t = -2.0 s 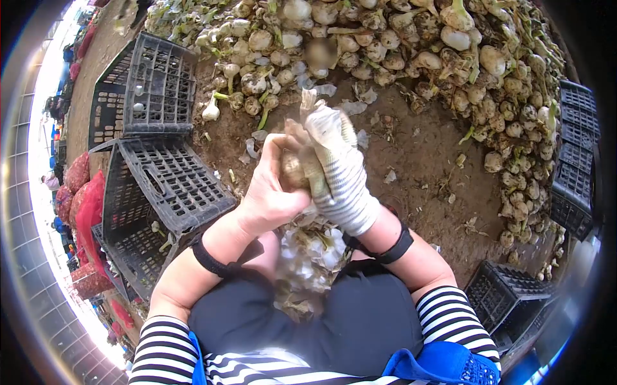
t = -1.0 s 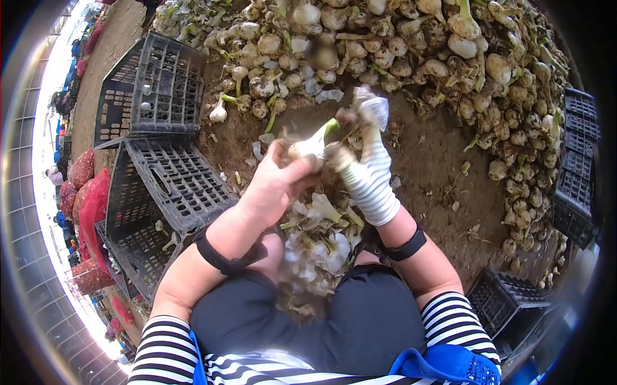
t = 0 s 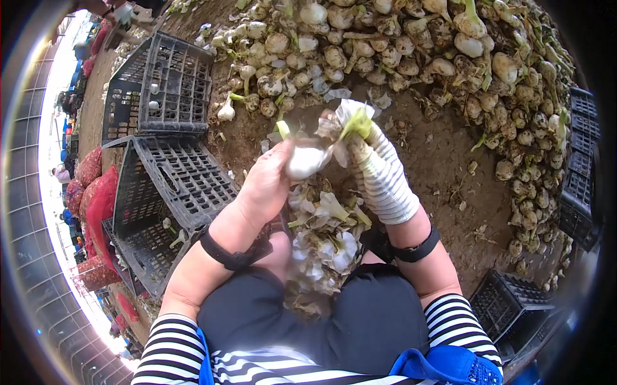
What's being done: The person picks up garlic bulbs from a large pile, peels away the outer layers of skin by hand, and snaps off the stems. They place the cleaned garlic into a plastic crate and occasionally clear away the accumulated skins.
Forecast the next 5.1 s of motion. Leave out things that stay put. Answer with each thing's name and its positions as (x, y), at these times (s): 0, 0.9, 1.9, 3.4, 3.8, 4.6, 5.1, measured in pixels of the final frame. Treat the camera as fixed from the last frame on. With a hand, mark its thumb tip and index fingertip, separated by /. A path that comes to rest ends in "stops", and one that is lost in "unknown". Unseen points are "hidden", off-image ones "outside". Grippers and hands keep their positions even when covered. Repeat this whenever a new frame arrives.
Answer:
garlic bulb with short green stem: (304, 159) (300, 149) (309, 145) (305, 150) (305, 150) (111, 197) (158, 208)
garlic bulb with thick green stem: (469, 24) (469, 24) (469, 24) (469, 24) (469, 24) (475, 20) (292, 169)
left hand: (285, 137)/(308, 138) (276, 129)/(291, 125) (305, 157)/(306, 125) (280, 151)/(295, 126) (270, 139)/(297, 132) (146, 147)/(185, 111) (308, 192)/(291, 138)
right hand: (348, 136)/(337, 117) (312, 160)/(317, 118) (324, 159)/(326, 134) (354, 138)/(346, 131) (337, 137)/(331, 139) (463, 23)/(491, 22) (323, 152)/(328, 140)

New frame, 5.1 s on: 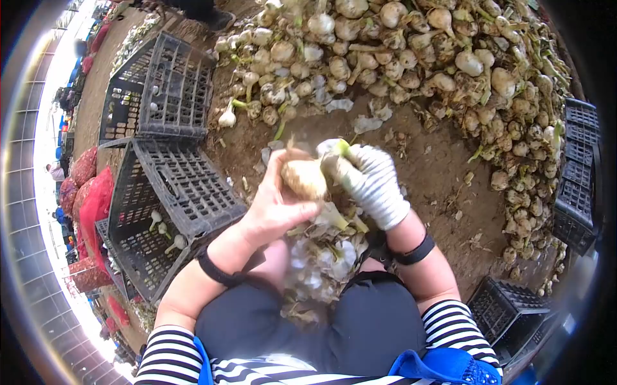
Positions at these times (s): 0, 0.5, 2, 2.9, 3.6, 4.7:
garlic bulb with thick green stem: (305, 178) (296, 173) (313, 165) (298, 146) (113, 91) hidden
large white garlic bulb: (469, 63) (469, 63) (469, 63) (469, 63) (493, 65) hidden
left hand: (317, 201)/(301, 148) (308, 196)/(294, 150) (314, 175)/(311, 150) (257, 147)/(273, 138) (139, 135)/(157, 120) (290, 148)/(292, 138)
right hand: (331, 163)/(335, 151) (337, 156)/(337, 116) (335, 174)/(329, 166) (351, 160)/(335, 155) (463, 74)/(483, 57) (357, 136)/(367, 114)

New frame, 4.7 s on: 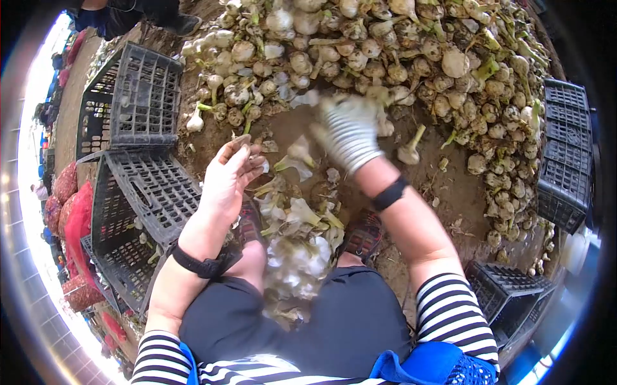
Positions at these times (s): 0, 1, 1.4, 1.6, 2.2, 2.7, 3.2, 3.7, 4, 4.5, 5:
large white garlic bulb: hidden (266, 180) (275, 175) (272, 182) (263, 140) (236, 179) (231, 168) (249, 182) (257, 194) (257, 197) (260, 183)
left hand: (247, 148)/(250, 138) (274, 204)/(268, 154) (284, 210)/(284, 165) (293, 205)/(283, 169) (260, 149)/(275, 134) (251, 173)/(252, 143) (215, 145)/(244, 131) (242, 187)/(243, 140) (267, 197)/(255, 144) (254, 191)/(250, 130) (267, 185)/(265, 155)
right hand: (319, 130)/(328, 107) (300, 155)/(300, 120) (299, 181)/(270, 163) (295, 185)/(270, 163) (288, 145)/(283, 138) (311, 133)/(303, 121) (302, 167)/(299, 134) (276, 180)/(280, 168) (282, 175)/(280, 166) (273, 175)/(273, 156) (289, 168)/(275, 166)

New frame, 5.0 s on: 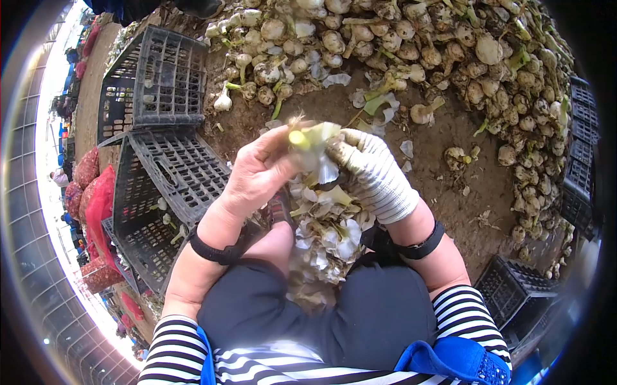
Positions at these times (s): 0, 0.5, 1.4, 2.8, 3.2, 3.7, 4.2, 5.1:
large white garlic bulb: (310, 154) (307, 138) (302, 125) (351, 179) (358, 155) (307, 169) hidden hidden
small garlic bulb with long stem: (421, 114) (421, 114) (421, 114) (421, 114) (421, 114) (421, 114) (417, 116) (307, 156)
left hand: (307, 161)/(305, 130) (278, 145)/(272, 122) (262, 117)/(284, 116) (322, 180)/(318, 176) (302, 140)/(306, 145) (300, 177)/(320, 124) (273, 123)/(277, 111) (316, 178)/(313, 134)
right hand: (330, 143)/(314, 142) (388, 107)/(395, 97) (340, 141)/(367, 85) (356, 185)/(344, 165) (363, 183)/(356, 132) (336, 169)/(335, 161) (413, 107)/(424, 94) (334, 157)/(317, 118)

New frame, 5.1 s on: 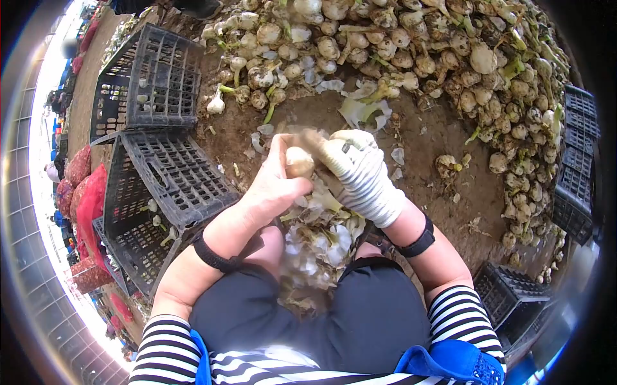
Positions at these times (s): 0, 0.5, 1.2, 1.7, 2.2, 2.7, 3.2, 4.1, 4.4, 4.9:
small garlic bulb with long stem: (299, 162) (301, 157) (309, 150) (313, 147) (310, 151) (303, 154) (308, 157) (295, 140) (302, 156) (121, 160)
left hand: (307, 185)/(305, 140) (312, 170)/(305, 146) (322, 169)/(304, 135) (303, 143)/(310, 134) (300, 159)/(296, 128) (309, 165)/(293, 128) (297, 161)/(295, 150) (258, 134)/(277, 123) (280, 151)/(281, 137) (115, 165)/(118, 149)
right hand: (326, 163)/(310, 125) (321, 161)/(308, 127) (322, 131)/(311, 131) (334, 133)/(335, 126) (340, 135)/(325, 131) (319, 163)/(321, 159) (365, 120)/(346, 117) (315, 156)/(317, 141) (305, 168)/(325, 114) (341, 213)/(335, 205)

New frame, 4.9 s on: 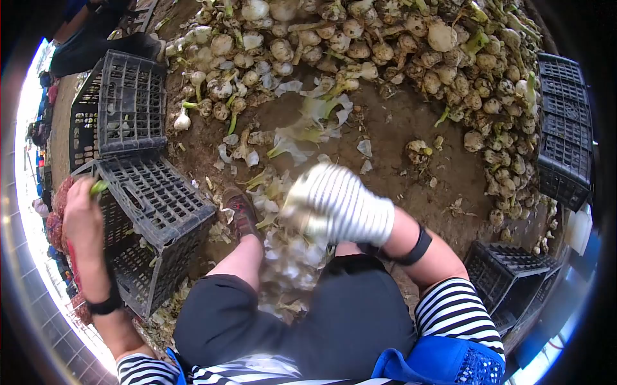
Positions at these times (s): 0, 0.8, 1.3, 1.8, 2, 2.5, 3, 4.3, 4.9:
dirt-covered garlic bulb with pale stem: (416, 151) (415, 152) (240, 161) (233, 160) (246, 164) (249, 166) (243, 150) (231, 172) (222, 164)
left hand: (90, 194)/(92, 178) (259, 184)/(266, 158) (259, 181)/(245, 137) (249, 174)/(236, 137) (263, 185)/(252, 138) (266, 185)/(255, 148) (263, 170)/(235, 132) (261, 195)/(226, 133) (197, 154)/(219, 139)
right hand: (296, 215)/(289, 208) (411, 147)/(423, 129) (315, 117)/(310, 87) (288, 137)/(281, 109) (282, 171)/(263, 153) (281, 167)/(259, 146) (269, 124)/(264, 109) (256, 180)/(266, 168) (302, 127)/(308, 129)

